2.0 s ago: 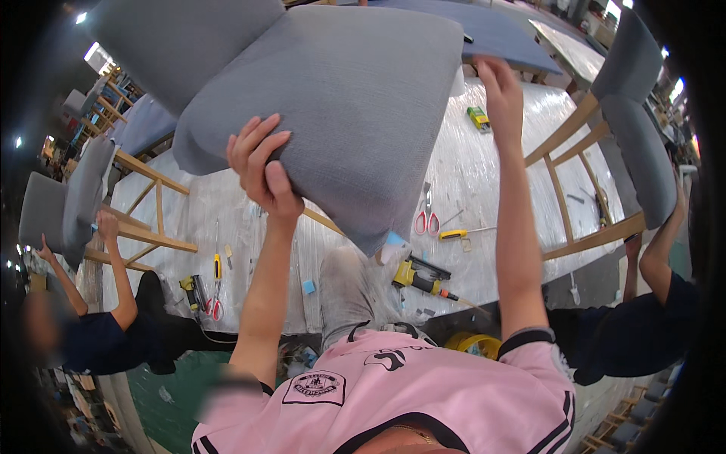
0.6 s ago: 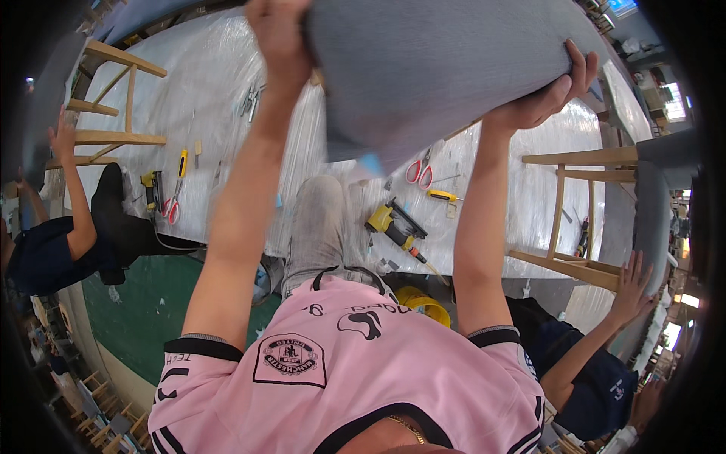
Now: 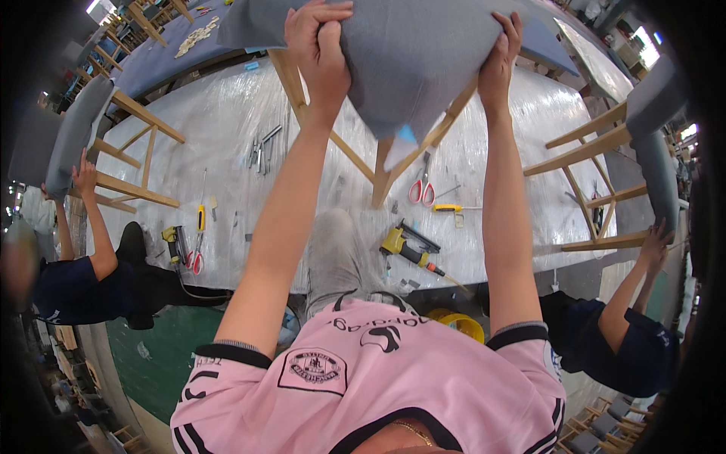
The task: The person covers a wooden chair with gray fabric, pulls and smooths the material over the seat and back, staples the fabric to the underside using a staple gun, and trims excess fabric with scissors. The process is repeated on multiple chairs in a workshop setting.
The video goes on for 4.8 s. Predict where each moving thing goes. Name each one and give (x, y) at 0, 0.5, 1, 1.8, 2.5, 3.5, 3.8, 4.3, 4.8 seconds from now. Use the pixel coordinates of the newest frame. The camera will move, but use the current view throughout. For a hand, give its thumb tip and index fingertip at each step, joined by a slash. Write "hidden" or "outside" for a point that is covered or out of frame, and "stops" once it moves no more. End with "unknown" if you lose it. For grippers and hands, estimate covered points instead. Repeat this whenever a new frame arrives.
wooden chair with gray fabric cover: (403, 62) (388, 53) (398, 61) (397, 77) (396, 64) (374, 47) (393, 40) (382, 39) (374, 51)
left hand: (333, 26)/(355, 19) (389, 111)/(389, 135) (392, 116)/(390, 151) (396, 132)/(387, 153) (430, 124)/(420, 92) (445, 120)/(429, 93) (507, 126)/(489, 116) (488, 135)/(480, 127) (400, 203)/(391, 179)
right hand: (503, 40)/(497, 16) (448, 120)/(425, 147) (438, 118)/(420, 153) (427, 138)/(415, 169) (427, 68)/(450, 33) (421, 184)/(416, 177) (469, 154)/(472, 144) (451, 173)/(439, 181) (381, 241)/(386, 234)

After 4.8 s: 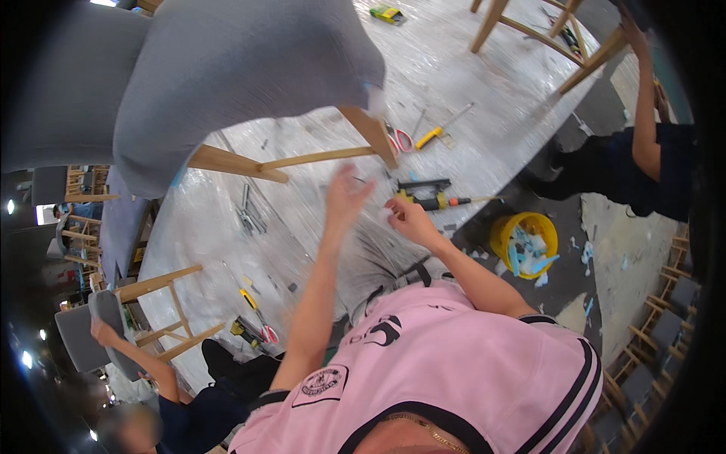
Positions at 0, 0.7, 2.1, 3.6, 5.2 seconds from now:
wooden chair with gray fabric cover: (244, 77) (244, 77) (234, 64) (234, 63) (229, 40)
yellow-handled screwdriver: (433, 135) (440, 126) (449, 154) (433, 168) (331, 124)
left hand: (375, 181)/(354, 164) (340, 225)/(336, 217) (327, 100)/(321, 93) (324, 94)/(317, 98) (369, 69)/(371, 50)
right hand: (389, 219)/(391, 208) (421, 145)/(428, 140) (405, 138)/(402, 125) (412, 162)/(418, 163) (328, 145)/(316, 142)

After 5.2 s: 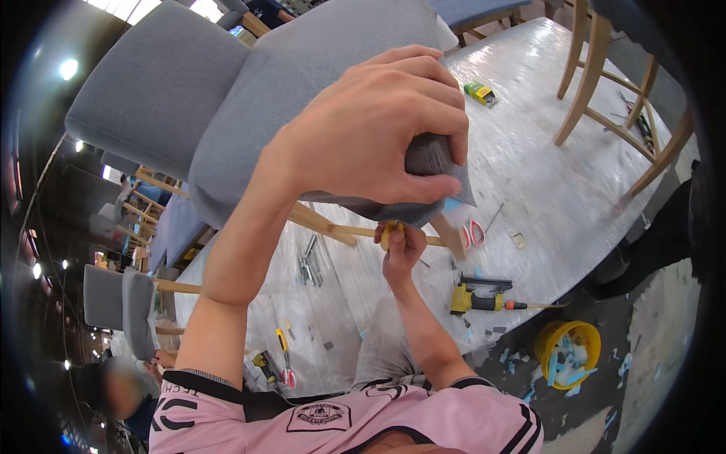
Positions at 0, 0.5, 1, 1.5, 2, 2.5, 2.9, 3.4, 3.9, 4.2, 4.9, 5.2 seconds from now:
wooden chair with gray fabric cover: (306, 102) (302, 84) (301, 82) (298, 99) (316, 123) (310, 144) (302, 170) (288, 184) (314, 203) (318, 203) (311, 175) (270, 201)
yellow-handled screwdriver: (392, 230) (365, 233) (367, 232) (381, 257) (533, 257) (507, 281) stops
left hand: (442, 177)/(447, 157) (451, 170)/(443, 156) (449, 168)/(439, 152) (450, 179)/(474, 143) (257, 177)/(241, 144) (232, 181)/(228, 141) (252, 241)/(275, 225) (324, 248)/(359, 263) (345, 254)/(374, 265) (352, 254)/(379, 265) (365, 217)/(338, 170) (366, 201)/(355, 166)
right hand: (391, 233)/(381, 225) (386, 217)/(374, 212) (381, 222)/(371, 215) (381, 252)/(371, 257) (529, 261)/(533, 266) (429, 224)/(438, 201) (446, 199)/(427, 209) (381, 213)/(380, 246) (386, 236)/(389, 272) (390, 235)/(397, 271) (379, 240)/(385, 207) (285, 217)/(237, 157)

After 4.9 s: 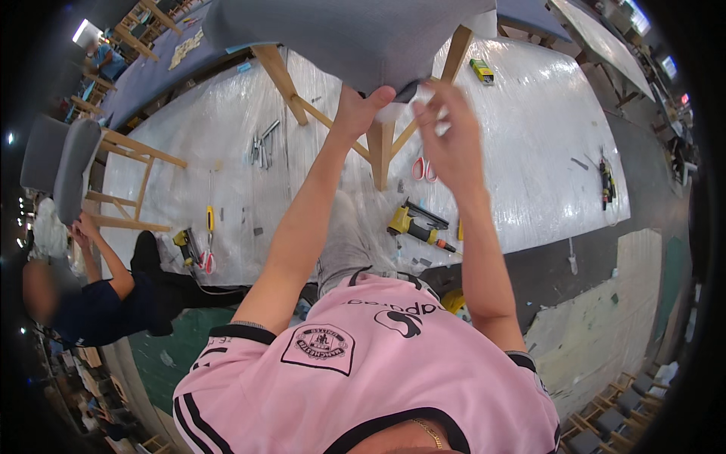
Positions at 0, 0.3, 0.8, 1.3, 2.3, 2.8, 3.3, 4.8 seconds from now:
wooden chair with gray fabric cover: (357, 45) (322, 44) (358, 56) (357, 30) (353, 32) (344, 40) (363, 26) (364, 37)
left hand: (392, 93)/(371, 56) (393, 84)/(387, 60) (400, 103)/(392, 72) (451, 90)/(422, 55) (456, 81)/(437, 49) (453, 81)/(433, 50) (441, 82)/(429, 71) (425, 83)/(416, 75)
right hand: (414, 104)/(421, 88) (358, 51)/outside (279, 40)/outside outside (427, 57)/(428, 2) (442, 50)/(448, 20) (454, 86)/(437, 109) (450, 96)/(433, 123)

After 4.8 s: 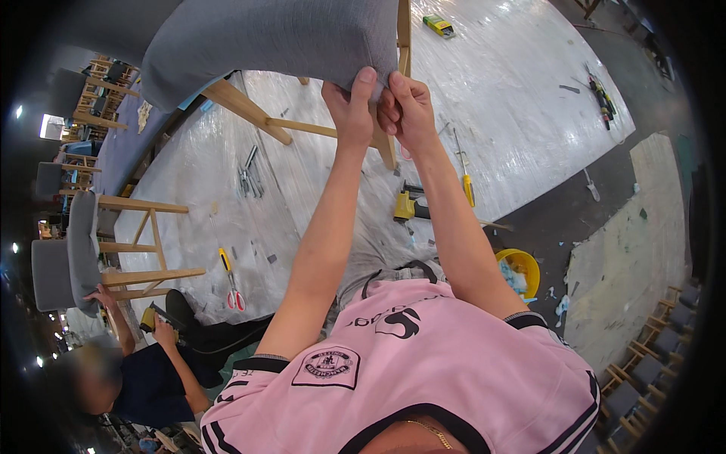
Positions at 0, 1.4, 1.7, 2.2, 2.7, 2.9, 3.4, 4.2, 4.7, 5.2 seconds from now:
wooden chair with gray fabric cover: (278, 48) (311, 23) (311, 18) (318, 13) (292, 17) (286, 36) (273, 41) stops
small tan card: (450, 133) (450, 133) (450, 133) (466, 148) (450, 148) (459, 123) (375, 61) (359, 53) (437, 128) hidden
left hand: (363, 69)/(356, 61) (317, 84)/(310, 64) (313, 86)/(302, 67) (325, 72)/(302, 55) (313, 79)/(303, 66) (346, 74)/(331, 64) (377, 63)/(369, 50) (373, 61)/(371, 52) (376, 61)/(368, 48) (356, 61)/(350, 51)
right hand: (399, 72)/(392, 108) (467, 167)/(468, 166) (457, 164)/(461, 166) (444, 167)/(455, 162) (433, 158)/(438, 154) (450, 132)/(454, 132) (397, 64)/(403, 48) (384, 57)/(393, 44) (435, 127)/(437, 128) (397, 62)/(385, 83)

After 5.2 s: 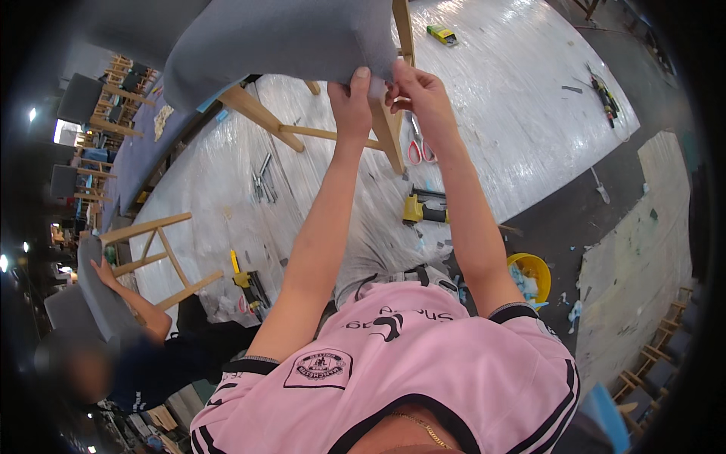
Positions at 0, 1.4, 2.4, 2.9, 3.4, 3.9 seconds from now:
wooden chair with gray fabric cover: (284, 48) (291, 17) (303, 13) (295, 40) (305, 30) (307, 26)
small tan card: hidden (451, 144) (451, 144) (451, 144) (451, 144) (444, 158)
left hand: (360, 66)/(356, 58) (378, 37)/outside (378, 38)/outside (350, 78)/(337, 77) (337, 83)/(336, 75) (357, 88)/(331, 72)
right hand: (397, 66)/(387, 86) (381, 89)/(387, 111) (377, 81)/(380, 102) (378, 81)/(385, 104) (374, 80)/(379, 101) (440, 155)/(449, 159)

